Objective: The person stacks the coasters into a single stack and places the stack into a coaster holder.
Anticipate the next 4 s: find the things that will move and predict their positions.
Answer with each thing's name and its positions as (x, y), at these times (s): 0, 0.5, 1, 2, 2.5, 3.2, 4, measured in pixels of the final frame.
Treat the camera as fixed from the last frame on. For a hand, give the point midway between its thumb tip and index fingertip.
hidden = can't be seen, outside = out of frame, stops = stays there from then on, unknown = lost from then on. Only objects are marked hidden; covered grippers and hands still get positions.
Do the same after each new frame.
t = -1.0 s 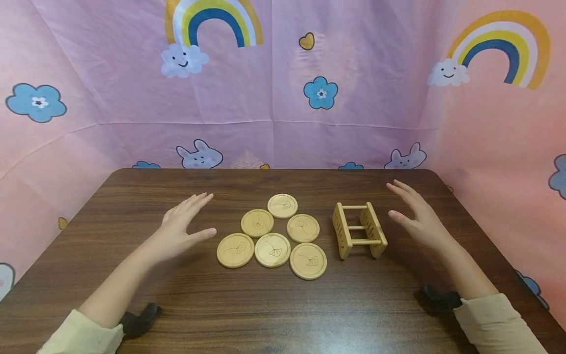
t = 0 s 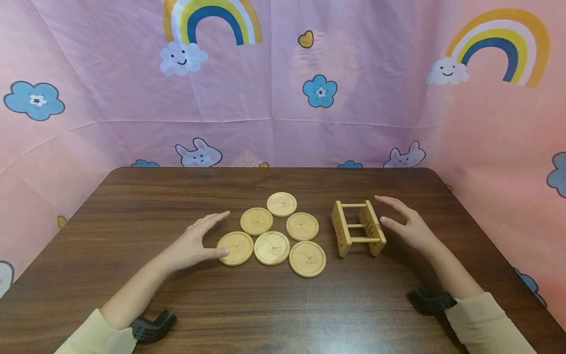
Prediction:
round wooden coaster: (235, 248) (235, 248) (235, 248) (234, 248) (233, 248) (237, 245) (258, 246)
left hand: (221, 231) (222, 238) (223, 243) (229, 249) (227, 249) (231, 243) (251, 245)

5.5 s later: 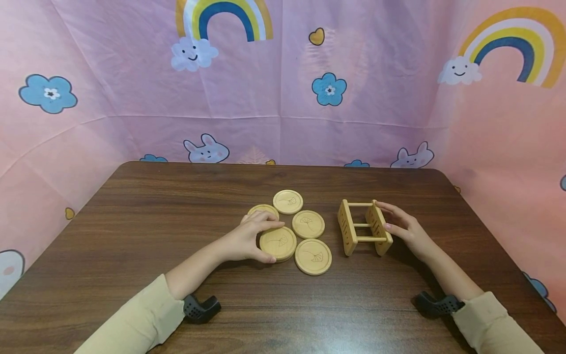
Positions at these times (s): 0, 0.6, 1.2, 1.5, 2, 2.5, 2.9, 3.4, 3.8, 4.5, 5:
left hand: (271, 242) (270, 242) (270, 243) (271, 241) (279, 243) (290, 250) (296, 254) (301, 254) (307, 255) (310, 260) (310, 262)

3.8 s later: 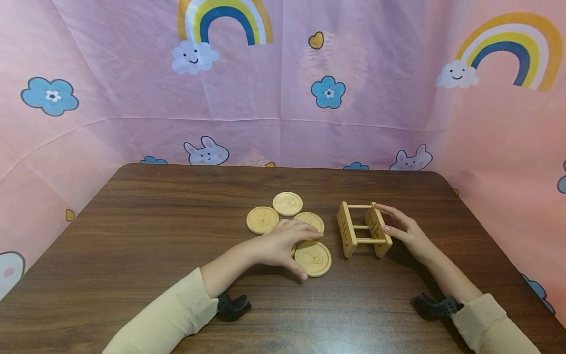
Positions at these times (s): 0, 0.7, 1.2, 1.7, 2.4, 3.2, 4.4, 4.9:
round wooden coaster: (313, 259) (313, 259) (313, 258) (312, 259) (315, 253) (308, 246) (276, 236) (274, 239)
left hand: (306, 256) (310, 262) (310, 263) (310, 263) (312, 256) (305, 248) (275, 238) (272, 241)

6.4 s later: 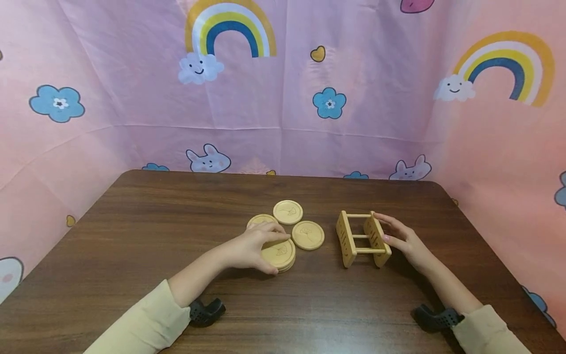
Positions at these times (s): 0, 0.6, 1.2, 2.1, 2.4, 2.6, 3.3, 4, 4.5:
left hand: (275, 255) (275, 254) (271, 238) (254, 220) (253, 222) (251, 224) (254, 227) stops

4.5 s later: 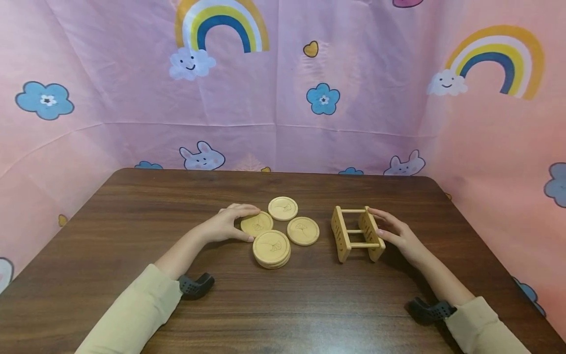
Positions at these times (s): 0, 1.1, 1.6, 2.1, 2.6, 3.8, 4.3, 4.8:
round wooden coaster: (257, 223) (253, 218) (253, 217) (258, 224) (263, 233) (270, 242) stops
left hand: (249, 224) (244, 217) (247, 216) (251, 224) (255, 233) (262, 244) stops

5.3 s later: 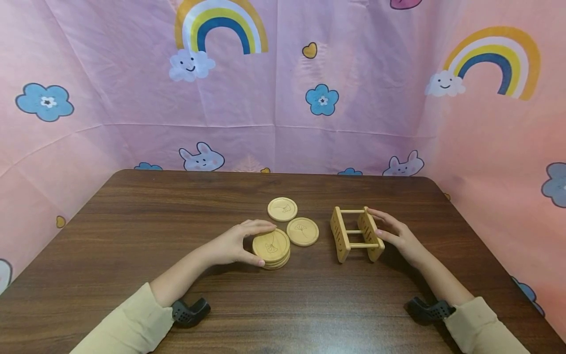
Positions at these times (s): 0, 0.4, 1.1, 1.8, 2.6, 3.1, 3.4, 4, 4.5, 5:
left hand: (262, 246) (262, 242) (254, 221) (257, 204) (271, 203) (273, 207) (274, 209) (274, 209) (273, 208) (269, 205)

